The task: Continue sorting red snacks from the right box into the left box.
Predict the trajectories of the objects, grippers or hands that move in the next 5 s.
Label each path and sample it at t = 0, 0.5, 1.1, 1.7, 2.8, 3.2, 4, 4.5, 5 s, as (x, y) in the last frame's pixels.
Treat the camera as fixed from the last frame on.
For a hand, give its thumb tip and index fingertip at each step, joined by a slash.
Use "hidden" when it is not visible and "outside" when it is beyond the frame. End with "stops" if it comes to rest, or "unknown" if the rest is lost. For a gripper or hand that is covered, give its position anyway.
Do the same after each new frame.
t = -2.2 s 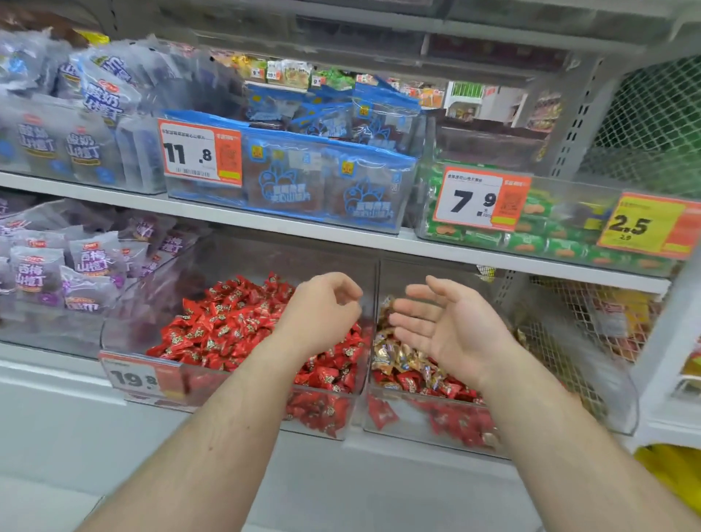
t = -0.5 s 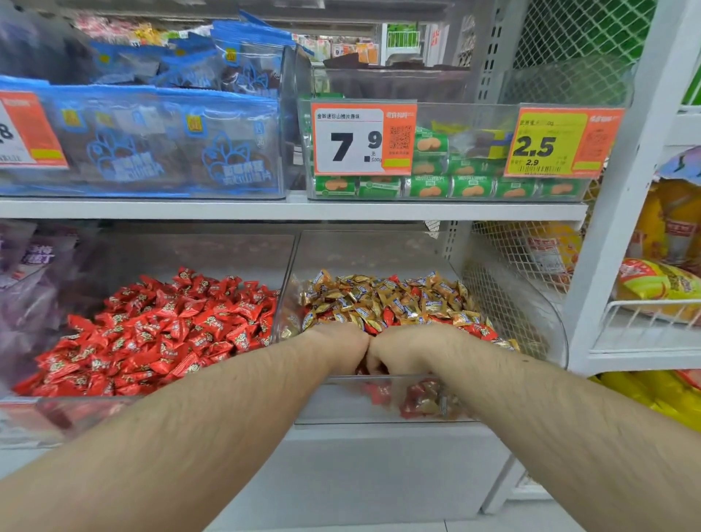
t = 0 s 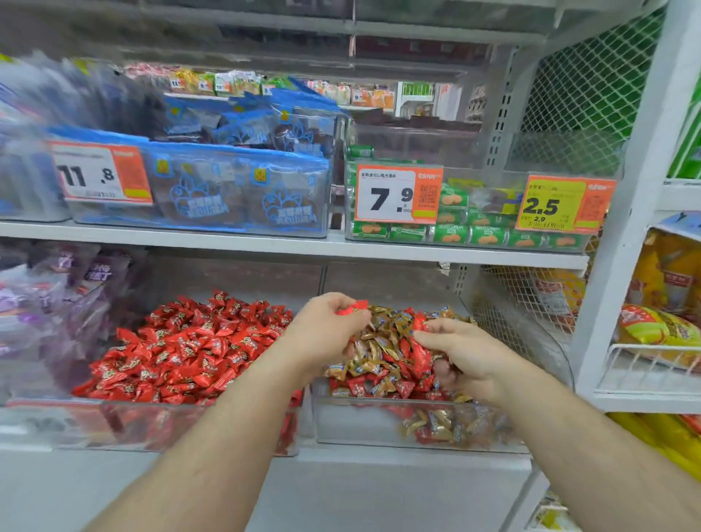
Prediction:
handful of red wrapped candies: (353, 309) (233, 336) hidden hidden hidden hidden hidden hidden hidden
handful of red wrapped candies: (422, 344) (272, 314) hidden hidden hidden hidden hidden hidden hidden
handful of red wrapped candies: hidden hidden hidden hidden (444, 362) (456, 354) (443, 345) (427, 336) (408, 325)
left hand: (369, 312)/(366, 317) (237, 322)/(241, 319) (291, 302)/(294, 294) (368, 338)/(382, 328) (389, 417)/(368, 407) (365, 379)/(364, 384) (381, 358)/(369, 365) (392, 397)/(383, 389) (355, 297)/(354, 310)
right hand: (411, 336)/(422, 337) (258, 311)/(269, 312) (341, 291)/(337, 295) (350, 400)/(370, 391) (438, 379)/(429, 363) (470, 355)/(449, 363) (439, 359)/(431, 356) (429, 385)/(417, 386) (387, 308)/(393, 320)

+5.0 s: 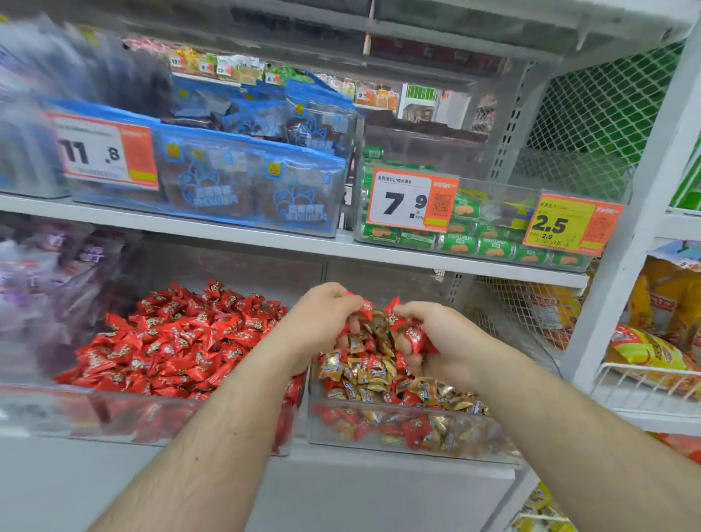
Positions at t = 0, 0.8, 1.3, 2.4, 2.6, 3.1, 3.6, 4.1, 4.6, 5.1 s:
left hand: (359, 300)/(358, 312) (225, 303)/(229, 271) (376, 335)/(391, 332) (348, 391)/(349, 391) (344, 383)/(342, 398) (369, 427)/(350, 405) (351, 374)/(354, 383) (384, 434)/(365, 422) (368, 390)/(361, 386) (361, 314)/(350, 319)
right hand: (391, 313)/(397, 326) (265, 285)/(277, 301) (414, 319)/(407, 333) (428, 374)/(427, 370) (418, 379)/(421, 389) (408, 395)/(410, 395) (440, 371)/(451, 363) (397, 391)/(398, 388) (413, 391)/(412, 395) (399, 390)/(400, 394)

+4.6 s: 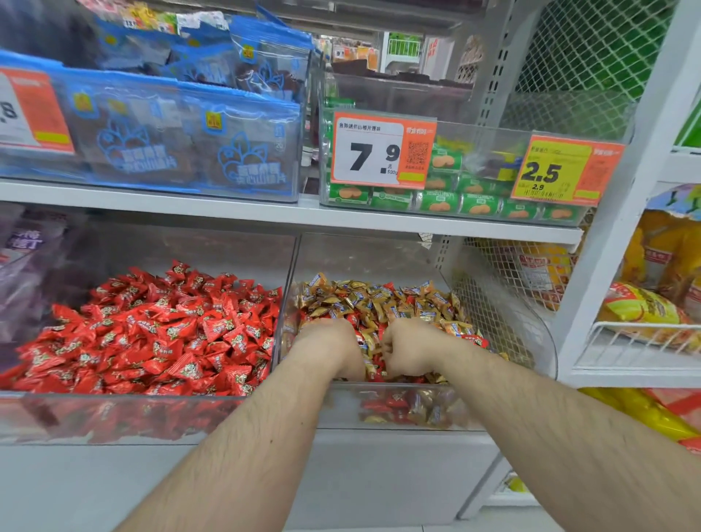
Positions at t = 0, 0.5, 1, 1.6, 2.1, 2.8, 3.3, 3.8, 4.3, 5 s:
handful of red wrapped candies: hidden (329, 279) (256, 284) (192, 312) hidden hidden hidden hidden hidden hidden
left hand: (349, 368)/(341, 365) (333, 288)/(321, 294) (273, 285)/(254, 301) (195, 299)/(203, 307) (204, 294)/(207, 252) (286, 270)/(273, 256) (290, 308)/(290, 275) (344, 328)/(381, 325) (332, 360)/(332, 359) (331, 373)/(331, 359)
right hand: (398, 365)/(397, 369) (383, 365)/(384, 369) (378, 374)/(378, 375) (233, 282)/(244, 287) (223, 243)/(245, 250) (353, 319)/(317, 323) (319, 370)/(329, 360) (410, 357)/(402, 352) (412, 375)/(390, 354) (390, 368)/(364, 360)

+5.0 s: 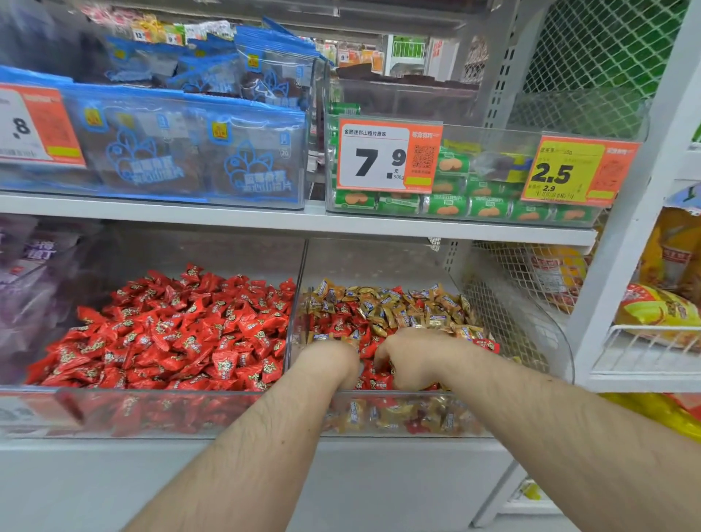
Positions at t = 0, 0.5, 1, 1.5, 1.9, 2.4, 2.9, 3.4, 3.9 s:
handful of red wrapped candies: hidden hidden hidden (331, 303) (205, 315) hidden hidden hidden hidden
handful of red wrapped candies: hidden hidden hidden (372, 328) (248, 303) hidden hidden hidden hidden
left hand: (340, 379)/(340, 365) (341, 360)/(351, 355) (334, 386)/(343, 359) (344, 312)/(323, 315) (206, 321)/(199, 320) (217, 317)/(228, 286) (366, 345)/(388, 345) (371, 382)/(399, 372) (368, 348)/(365, 355)
right hand: (400, 374)/(373, 366) (416, 349)/(418, 347) (386, 382)/(390, 383) (361, 320)/(354, 310) (226, 304)/(229, 303) (248, 286)/(253, 290) (427, 294)/(426, 300) (472, 349)/(471, 337) (482, 332)/(478, 338)

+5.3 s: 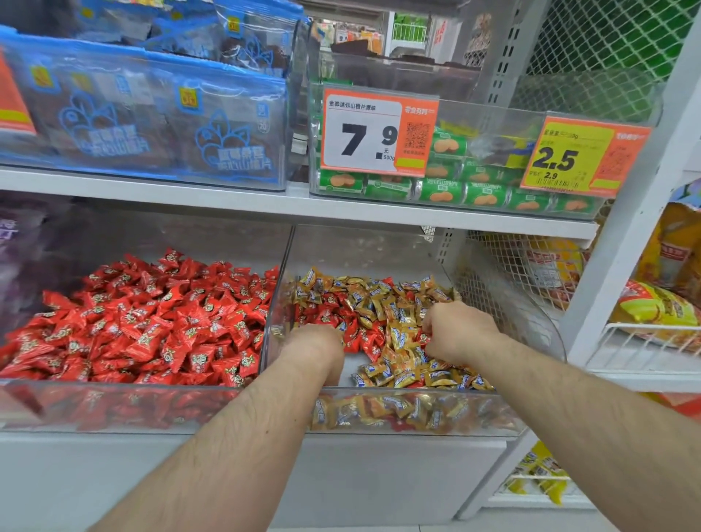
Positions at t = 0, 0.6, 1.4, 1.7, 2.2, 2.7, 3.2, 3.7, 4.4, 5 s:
handful of red wrapped candies: hidden (358, 314) (122, 328) hidden hidden hidden hidden hidden hidden hidden
handful of red wrapped candies: (424, 338) (414, 302) (178, 316) hidden hidden hidden hidden hidden hidden hidden
left hand: (324, 368)/(323, 345) (362, 310)/(356, 323) (123, 304)/(130, 307) (78, 293)/(99, 264) (56, 311)/(73, 276) (104, 329)/(119, 306) (247, 290)/(281, 272) (332, 350)/(357, 339) (325, 348)/(343, 349) (361, 415)/(348, 390)
right hand: (438, 341)/(433, 340) (404, 314)/(411, 311) (139, 321)/(152, 315) (134, 275)/(179, 256) (86, 341)/(96, 315) (164, 343)/(168, 316) (337, 295)/(317, 305) (397, 331)/(374, 330) (380, 328)/(381, 319) (455, 318)/(472, 323)

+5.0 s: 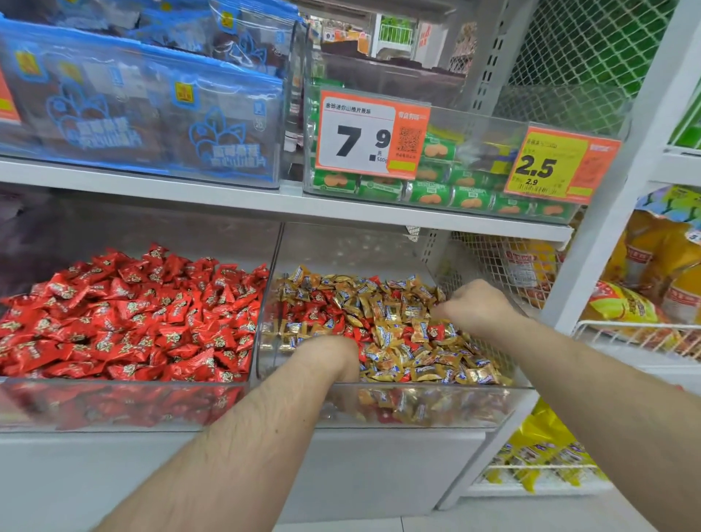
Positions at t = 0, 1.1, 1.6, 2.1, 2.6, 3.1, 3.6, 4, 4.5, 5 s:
handful of red wrapped candies: hidden hidden hidden (290, 271) (156, 302) hidden hidden hidden hidden hidden
handful of red wrapped candies: hidden (428, 311) (401, 308) (370, 306) (193, 305) hidden hidden hidden hidden hidden
left hand: (349, 410)/(336, 386) (341, 411)/(327, 374) (347, 338)/(333, 338) (304, 261)/(300, 271) (161, 281)/(166, 284) (145, 274)/(149, 266) (270, 273)/(249, 254) (280, 288)/(259, 262) (278, 288)/(259, 260) (322, 289)/(335, 265)
right hand: (439, 316)/(456, 320) (434, 323)/(436, 307) (407, 349)/(399, 340) (375, 297)/(381, 314) (192, 303)/(200, 308) (174, 295)/(201, 302) (353, 315)/(340, 320) (302, 338)/(293, 324) (317, 360)/(332, 341) (393, 335)/(413, 359)

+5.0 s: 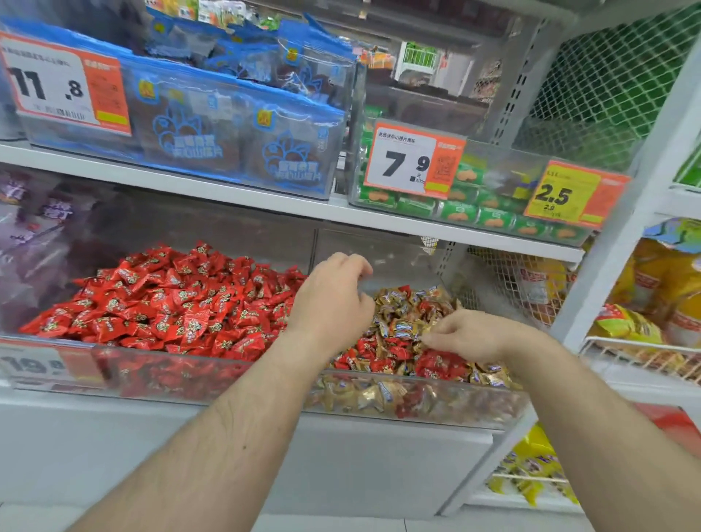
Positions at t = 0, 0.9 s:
left hand: (358, 289)/(370, 269) (371, 374)/(381, 358)
right hand: (416, 336)/(433, 359) (469, 360)/(459, 357)

